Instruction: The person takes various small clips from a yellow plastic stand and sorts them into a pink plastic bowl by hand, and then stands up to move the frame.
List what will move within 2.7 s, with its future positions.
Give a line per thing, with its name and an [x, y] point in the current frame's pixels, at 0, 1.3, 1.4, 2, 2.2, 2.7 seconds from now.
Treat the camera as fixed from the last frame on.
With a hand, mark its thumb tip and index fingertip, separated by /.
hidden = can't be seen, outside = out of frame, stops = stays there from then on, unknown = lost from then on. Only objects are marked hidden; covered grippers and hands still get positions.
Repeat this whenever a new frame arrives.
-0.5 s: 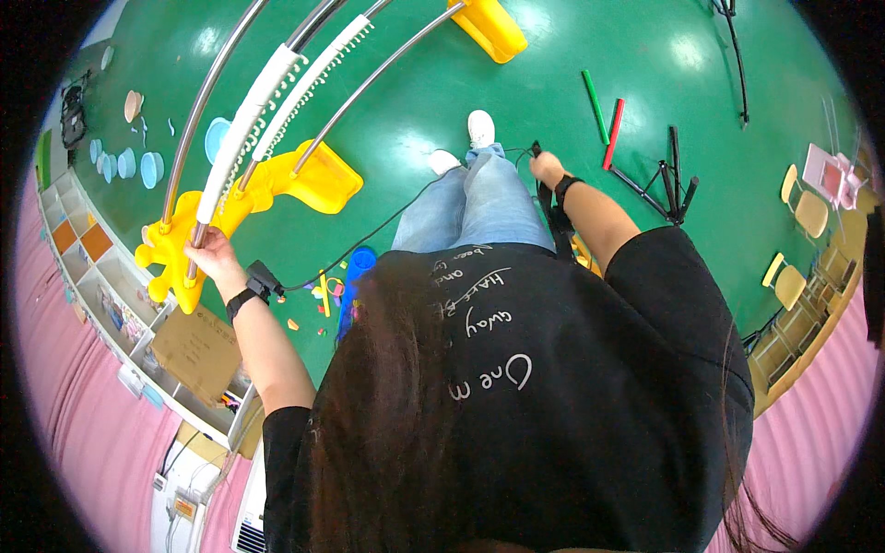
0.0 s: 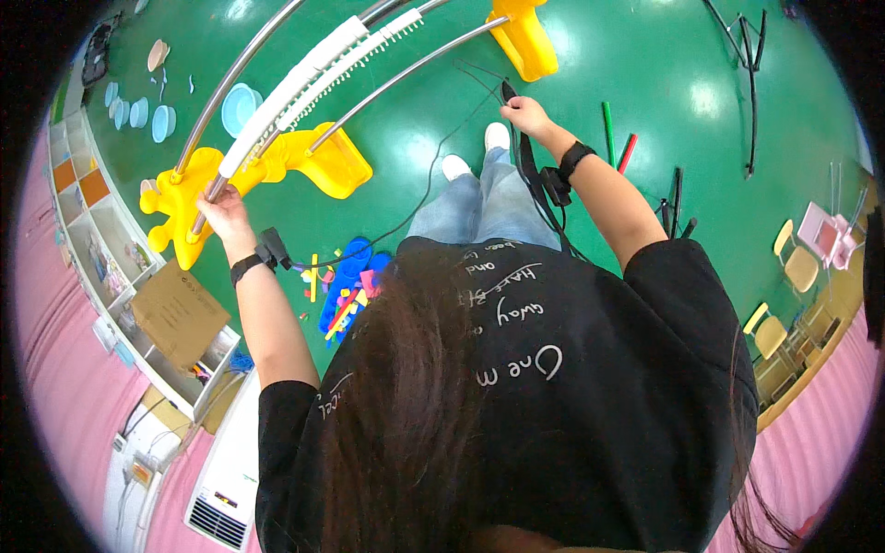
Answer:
yellow plastic stand with metal rails: [336, 86] [368, 52] [371, 53] outside outside outside
left hand: [198, 194]/[207, 183] [215, 183]/[223, 179] [216, 183]/[224, 179] [235, 167]/[226, 168] [206, 176]/[210, 174] [173, 93]/[178, 97]
right hand: [500, 111]/[509, 118] outside outside outside outside outside

